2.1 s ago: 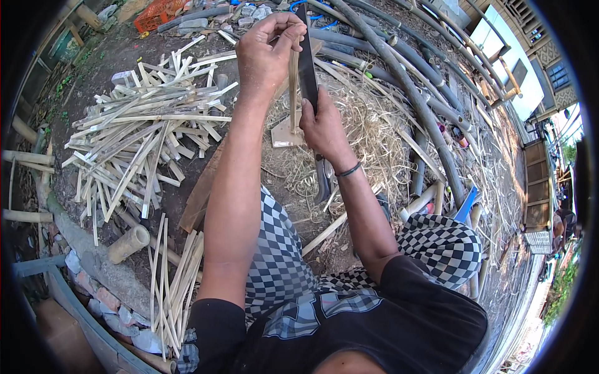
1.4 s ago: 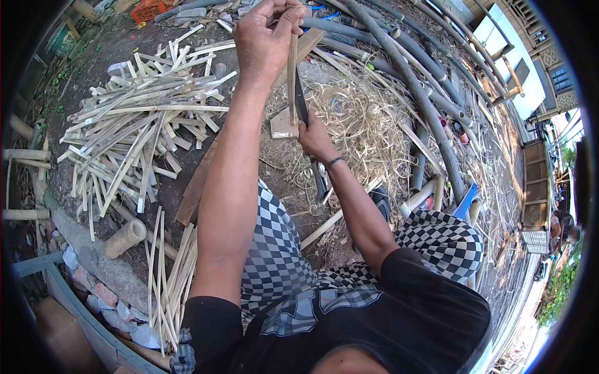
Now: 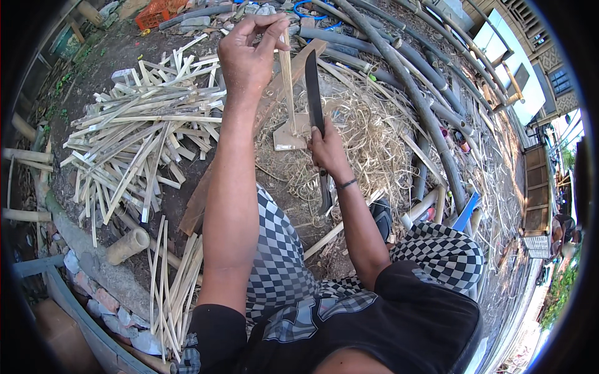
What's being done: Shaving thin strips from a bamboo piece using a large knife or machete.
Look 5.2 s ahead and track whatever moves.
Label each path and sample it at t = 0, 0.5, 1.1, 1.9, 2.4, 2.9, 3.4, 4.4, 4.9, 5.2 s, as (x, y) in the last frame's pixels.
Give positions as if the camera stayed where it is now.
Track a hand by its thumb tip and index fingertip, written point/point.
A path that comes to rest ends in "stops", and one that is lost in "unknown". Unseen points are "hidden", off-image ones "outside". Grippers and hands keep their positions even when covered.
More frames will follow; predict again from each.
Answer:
machete with dark blade: (317, 120) (330, 73) (321, 70) (306, 74) (303, 104) (301, 116) (297, 127) (270, 111) (259, 101) (284, 119)
flat bamboo strip: (287, 82) (297, 92) (299, 96) (290, 95) (291, 94) (285, 97) (287, 95) (265, 94) (260, 93) (268, 95)
left hand: (282, 21)/(280, 16) (296, 42)/(296, 34) (304, 43)/(301, 42) (286, 38)/(284, 36) (292, 36)/(289, 36) (277, 26)/(292, 46) (274, 17)/(275, 50) (219, 26)/(221, 49) (208, 28)/(210, 49) (215, 26)/(215, 47)
right hand: (313, 126)/(315, 125) (326, 82)/(327, 79) (317, 77)/(325, 70) (302, 81)/(307, 70) (300, 101)/(305, 89) (300, 116)/(304, 107) (296, 125)/(300, 119) (271, 125)/(275, 112) (266, 126)/(269, 114) (283, 132)/(288, 118)

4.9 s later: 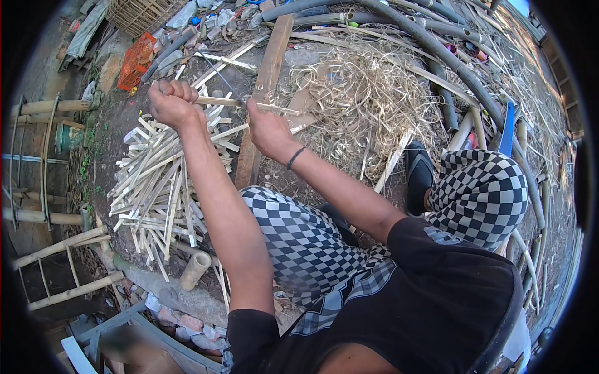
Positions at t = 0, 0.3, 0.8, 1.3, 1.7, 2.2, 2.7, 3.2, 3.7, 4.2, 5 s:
machete with dark blade: (244, 103) (282, 105) (268, 108) (277, 114) (291, 114) (316, 139) (309, 109) (304, 106) (305, 108) (310, 117) (303, 123)
flat bamboo strip: (229, 102) (237, 100) (233, 106) (233, 103) (236, 96) (231, 98) (245, 93) (243, 91) (242, 90) (240, 90) (237, 89)
left hand: (154, 81)/(165, 95) (158, 76)/(167, 92) (153, 83)/(162, 99) (155, 80)/(163, 96) (155, 73)/(166, 89) (148, 78)/(166, 82) (163, 59)/(191, 62) (157, 63)/(190, 56) (161, 57)/(192, 58) (161, 57)/(188, 58) (164, 51)/(187, 58)
right hand: (262, 121)/(259, 109) (285, 116)/(285, 102) (282, 125)/(280, 113) (293, 126)/(291, 118) (300, 131)/(300, 123) (316, 142)/(316, 134) (309, 120)/(313, 111) (311, 123)/(310, 112) (310, 121)/(312, 113) (317, 131)/(316, 120) (313, 130)/(312, 123)

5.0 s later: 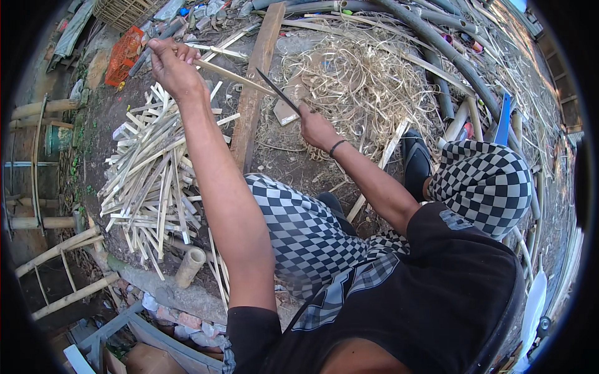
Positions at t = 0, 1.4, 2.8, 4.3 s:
machete with dark blade: (297, 110) (274, 108) (278, 112) (310, 118)
flat bamboo strip: (229, 75) (224, 92) (228, 91) (221, 91)
left hand: (150, 38)/(175, 44) (131, 78)/(152, 83) (131, 67)/(155, 89) (121, 78)/(149, 91)
right hand: (307, 117)/(306, 110) (291, 123)/(287, 113) (293, 128)/(291, 116) (315, 129)/(317, 121)

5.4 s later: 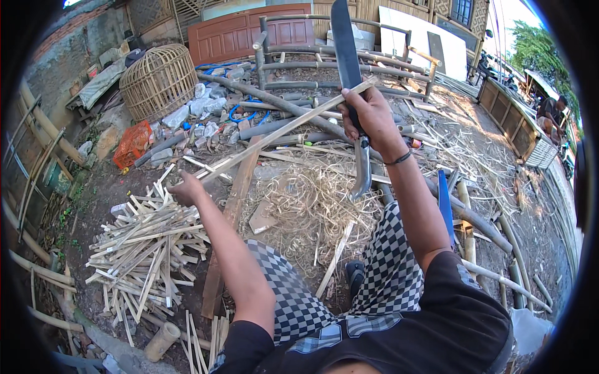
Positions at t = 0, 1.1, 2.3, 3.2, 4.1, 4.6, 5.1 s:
machete with dark blade: (353, 93) (332, 133) (338, 146) (342, 134) (342, 136) (336, 138) (320, 147)
flat bamboo strip: (279, 133) (296, 161) (284, 117) (335, 139) (335, 148) (340, 132) (285, 125)
left hand: (179, 166)/(176, 177) (294, 145)/(292, 142) (235, 136)/(237, 135) (305, 171)/(307, 161) (214, 136)/(287, 106) (319, 178)/(302, 152) (299, 132)/(284, 124)
right hand: (343, 88)/(343, 92) (320, 136)/(323, 131) (334, 121)/(336, 129) (340, 119)/(331, 121) (341, 122)/(335, 126) (326, 128)/(328, 135) (306, 166)/(303, 149)

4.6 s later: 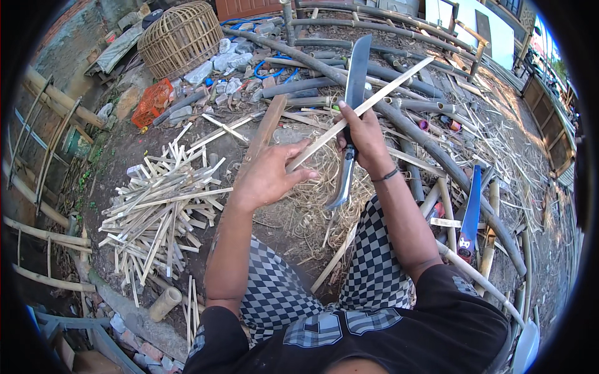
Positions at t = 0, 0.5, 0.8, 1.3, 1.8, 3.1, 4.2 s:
machete with dark blade: (353, 117) (333, 125) (321, 130) (304, 138) (303, 142) (284, 148) (257, 136)
flat bamboo strip: (358, 111) (289, 96) (276, 105) (268, 107) (270, 114) (251, 154) (243, 157)
left hand: (320, 170)/(307, 131) (302, 108)/(286, 95) (284, 106)/(279, 97) (268, 103)/(268, 92) (275, 108)/(267, 96) (242, 125)/(231, 103) (229, 121)/(227, 111)
right hand: (340, 103)/(344, 111) (314, 145)/(314, 124) (301, 158)/(304, 134) (287, 158)/(304, 137) (289, 156)/(303, 137) (279, 154)/(281, 143) (253, 138)/(258, 130)

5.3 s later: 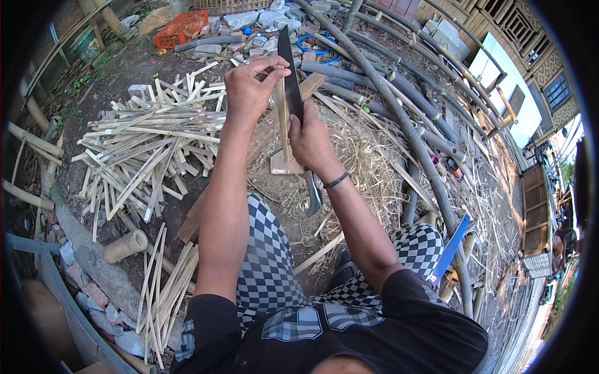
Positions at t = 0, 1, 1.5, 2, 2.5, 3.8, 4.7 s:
machete with dark blade: (296, 110) (290, 101) (292, 108) (292, 121) (296, 120) (294, 153) (303, 168)
right hand: (296, 113)/(303, 103) (287, 110)/(294, 96) (291, 115)/(297, 104) (292, 122)/(298, 109) (292, 126)/(299, 117) (293, 154)/(297, 147) (301, 167)/(306, 160)

